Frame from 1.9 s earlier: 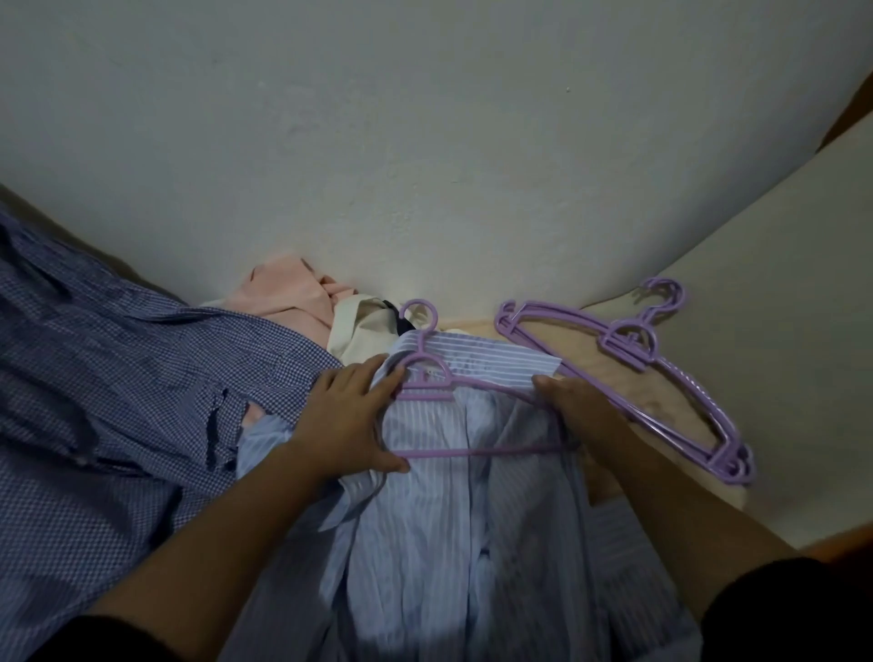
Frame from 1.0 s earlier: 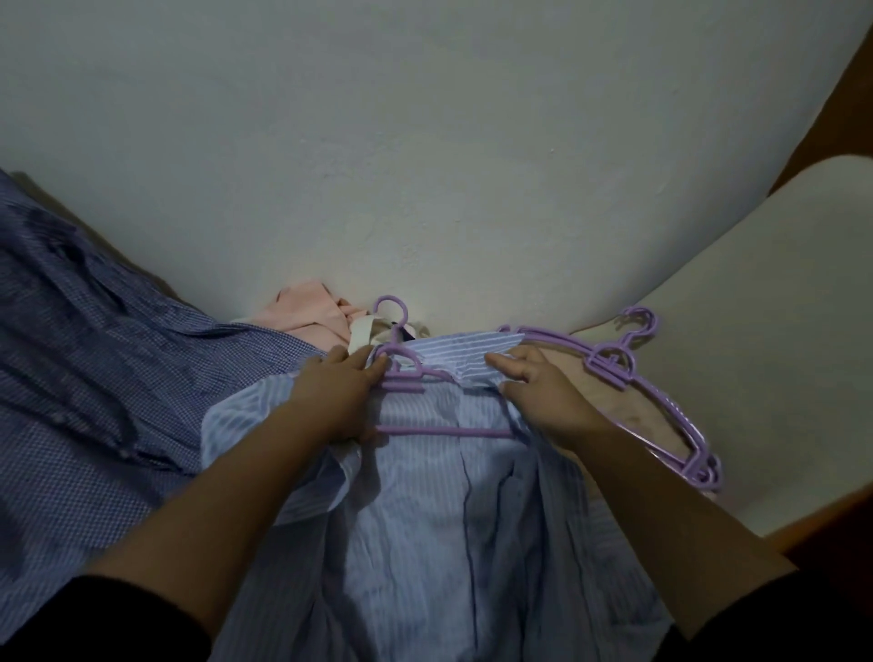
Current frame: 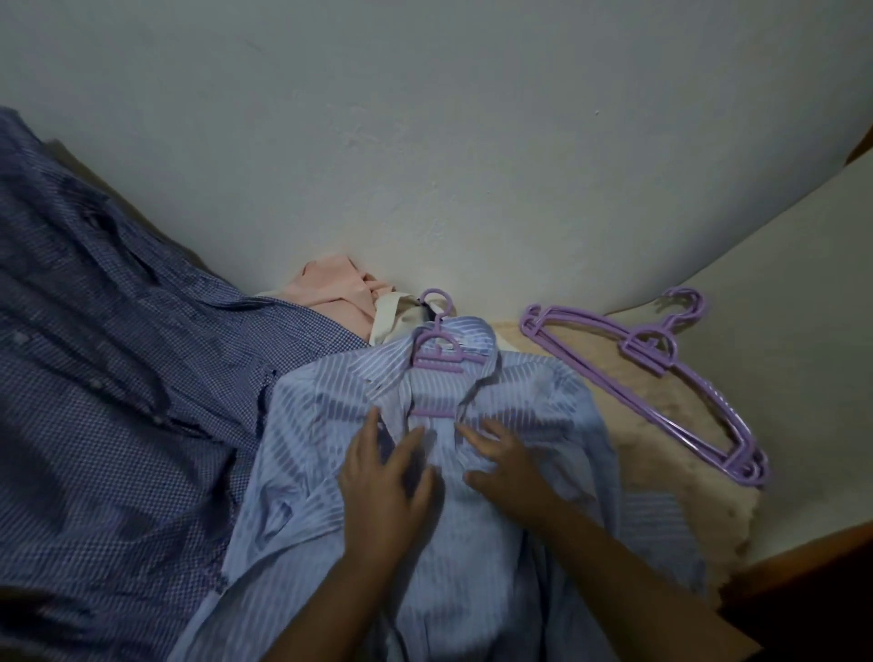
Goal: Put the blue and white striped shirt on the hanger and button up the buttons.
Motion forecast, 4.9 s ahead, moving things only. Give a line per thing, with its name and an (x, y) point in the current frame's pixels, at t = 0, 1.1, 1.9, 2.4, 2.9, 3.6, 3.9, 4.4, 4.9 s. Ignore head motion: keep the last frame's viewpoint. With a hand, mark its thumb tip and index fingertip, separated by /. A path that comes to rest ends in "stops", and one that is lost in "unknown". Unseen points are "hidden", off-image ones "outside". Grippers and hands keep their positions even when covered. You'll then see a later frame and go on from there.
blue and white striped shirt: (447, 505) (439, 496) (445, 487) (456, 495) (452, 494) (450, 489) (448, 484) (457, 501) (452, 502)
left hand: (433, 465)/(422, 430) (413, 423)/(412, 400) (435, 413)/(436, 396) (455, 424)/(452, 397) (431, 418)/(445, 388) (447, 409)/(431, 372) (446, 404)/(432, 376) (445, 488)/(432, 464) (435, 473)/(421, 452)
right hand: (459, 473)/(458, 416) (465, 423)/(454, 403) (456, 401)/(452, 395) (465, 409)/(458, 403) (459, 424)/(459, 406) (472, 406)/(450, 405) (469, 395)/(450, 392) (470, 526)/(476, 523) (462, 467)/(471, 465)

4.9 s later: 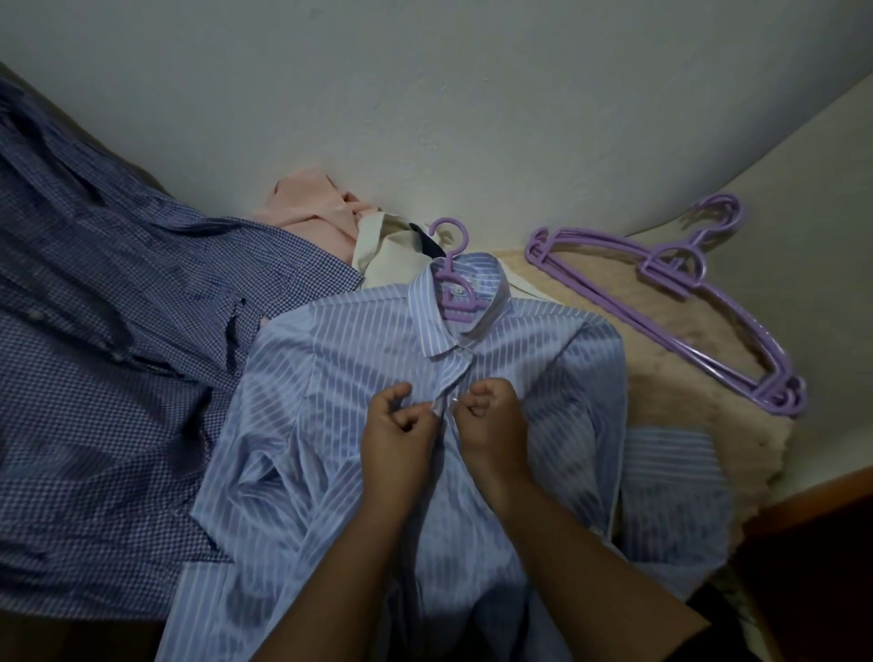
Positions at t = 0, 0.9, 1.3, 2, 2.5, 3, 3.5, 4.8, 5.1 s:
left hand: (429, 407)/(412, 385) (444, 411)/(428, 390) (453, 411)/(428, 391) (454, 401)/(454, 413) (462, 416)/(453, 419) (454, 472)/(437, 438) (436, 456)/(426, 433) (449, 457)/(434, 428) (453, 457)/(435, 432)
right hand: (459, 401)/(468, 396) (472, 411)/(457, 413) (470, 407)/(445, 402) (466, 392)/(459, 378) (488, 397)/(473, 376) (464, 454)/(465, 435) (466, 456)/(464, 444) (452, 446)/(447, 434) (463, 442)/(456, 426)

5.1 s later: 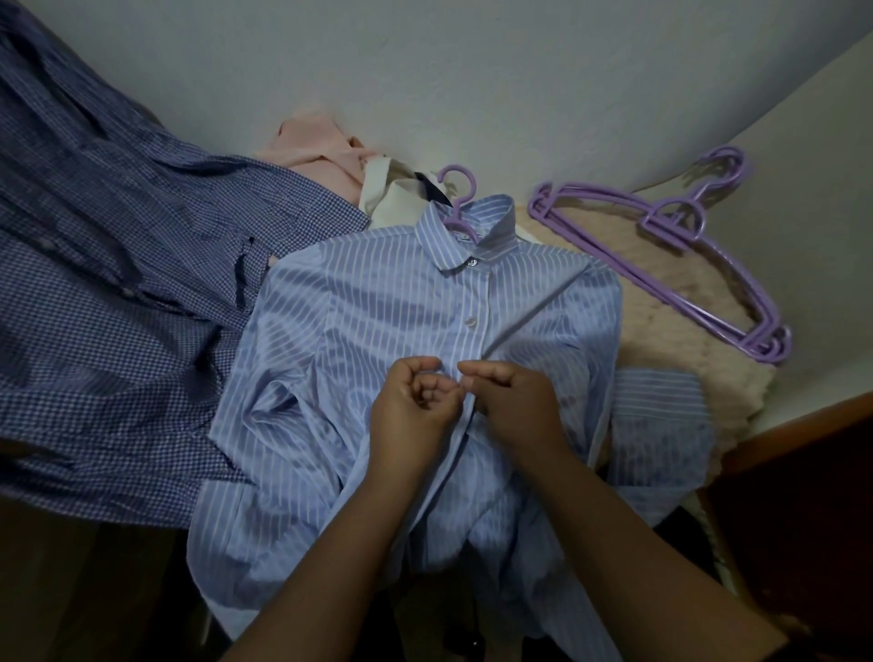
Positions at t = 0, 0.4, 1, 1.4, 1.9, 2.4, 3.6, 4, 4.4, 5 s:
blue and white striped shirt: (450, 369) (455, 372) (453, 366) (457, 349) (459, 368) (453, 376) stops
left hand: (456, 389)/(440, 364) (459, 383)/(443, 359) (436, 348)/(430, 328) (441, 330)/(442, 310) (458, 407)/(436, 375) (438, 397)/(430, 382) (455, 397)/(446, 376) (455, 397)/(439, 381) (455, 406)/(435, 387) (462, 410)/(457, 398)
right hand: (466, 377)/(460, 361) (472, 383)/(467, 375) (468, 341)/(441, 332) (487, 313)/(468, 292) (489, 397)/(485, 386) (486, 388)/(473, 384) (474, 397)/(486, 368) (468, 397)/(463, 389) (474, 399)/(460, 402) (468, 392)/(468, 382)

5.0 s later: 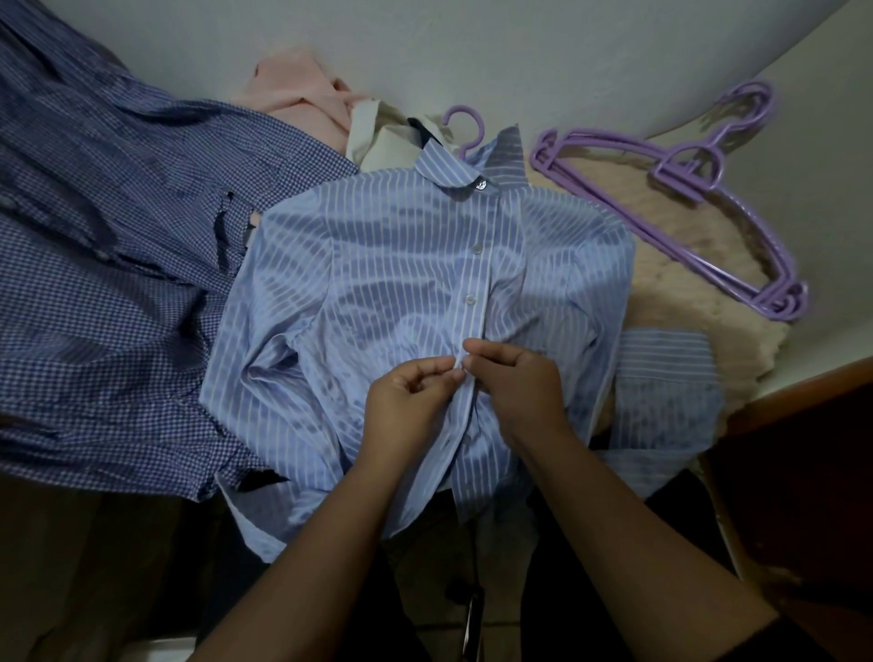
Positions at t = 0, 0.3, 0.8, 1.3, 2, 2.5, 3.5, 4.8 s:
blue and white striped shirt: (447, 334) (444, 334) (450, 323) (459, 320) (450, 322) (450, 322) (449, 323) (449, 331)
left hand: (459, 374)/(454, 362) (442, 356)/(452, 359) (447, 329)/(421, 290) (456, 355)/(456, 339) (432, 355)/(431, 334) (439, 355)/(436, 334) (465, 370)/(442, 350) (453, 391)/(436, 352)
right hand: (465, 356)/(464, 345) (455, 354)/(452, 341) (480, 311)/(477, 286) (508, 329)/(502, 302) (466, 356)/(473, 326) (469, 352)/(487, 320) (465, 356)/(482, 322) (469, 380)/(463, 359)

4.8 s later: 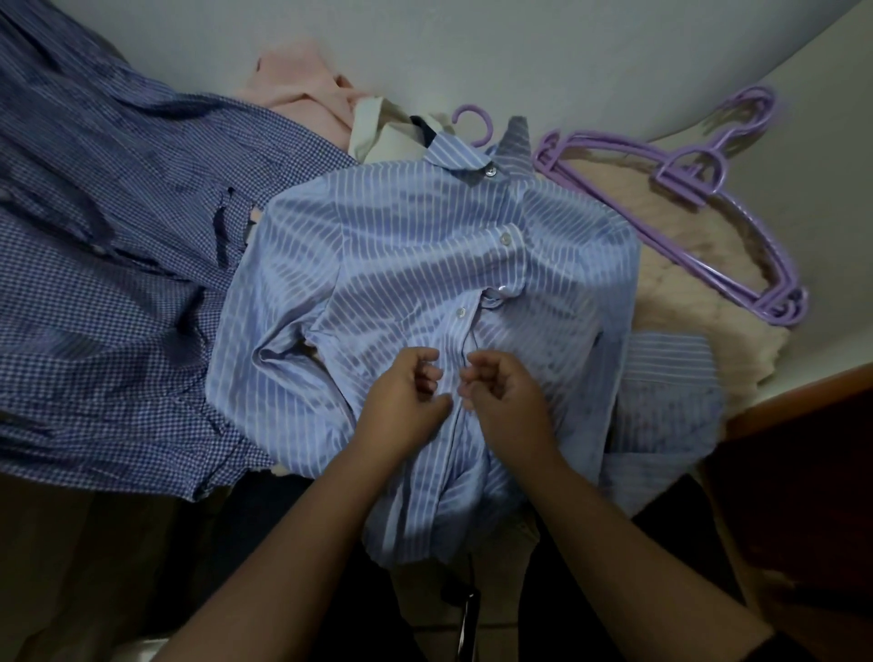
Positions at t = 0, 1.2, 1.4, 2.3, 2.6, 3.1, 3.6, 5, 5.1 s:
blue and white striped shirt: (450, 332) (452, 337) (449, 339) (449, 346) (448, 348) (449, 351) (450, 348) (447, 343) (446, 337)
left hand: (453, 392)/(436, 352) (438, 371)/(431, 346) (432, 374)/(423, 350) (445, 373)/(432, 343) (454, 388)/(431, 356) (467, 400)/(437, 368) (468, 404)/(443, 372) (413, 374)/(399, 348) (391, 349)/(372, 324)
right hand: (470, 381)/(464, 360) (479, 382)/(474, 364) (467, 381)/(470, 372) (481, 372)/(497, 355) (478, 392)/(491, 373) (469, 386)/(470, 374) (478, 381)/(457, 375) (506, 345)/(526, 326) (523, 325)/(542, 309)

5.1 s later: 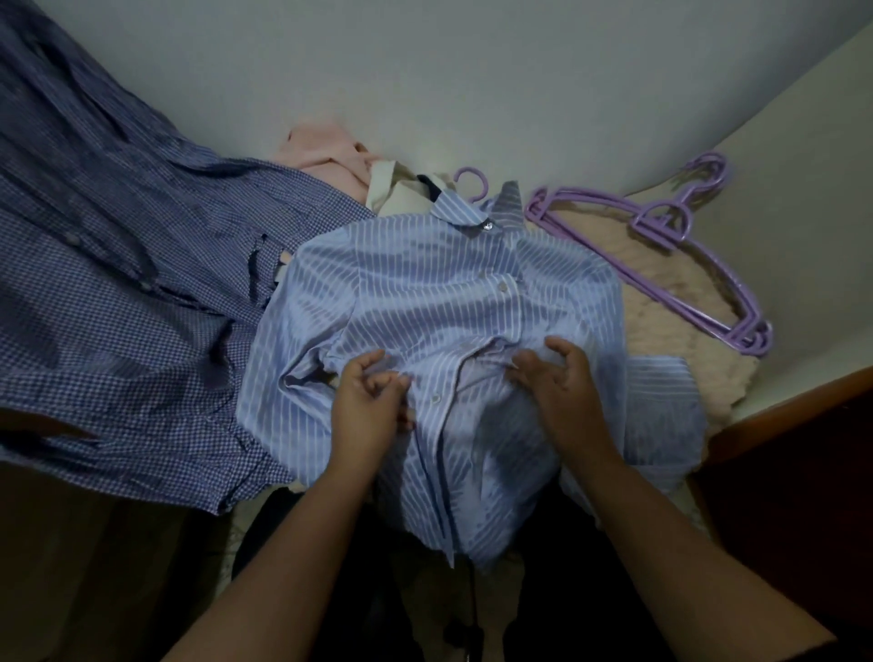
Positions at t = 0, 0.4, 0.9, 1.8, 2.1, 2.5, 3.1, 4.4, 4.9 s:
blue and white striped shirt: (450, 362) (467, 341) (476, 338) (468, 348) stops
left hand: (401, 373)/(385, 351) (432, 311)/(421, 290) (447, 356)/(434, 346) (443, 394)/(439, 383) (443, 392)/(443, 386) (449, 391)/(450, 383) (466, 399)/(458, 385) (485, 412)/(468, 390) (477, 409)/(460, 389)
right hand: (519, 351)/(535, 337) (514, 294)/(553, 267) (524, 315)/(547, 296) (535, 418)/(514, 405) (511, 413)/(512, 384) (507, 410)/(498, 392) (489, 410)/(489, 397) (487, 397)/(475, 391) (490, 399)/(492, 401)

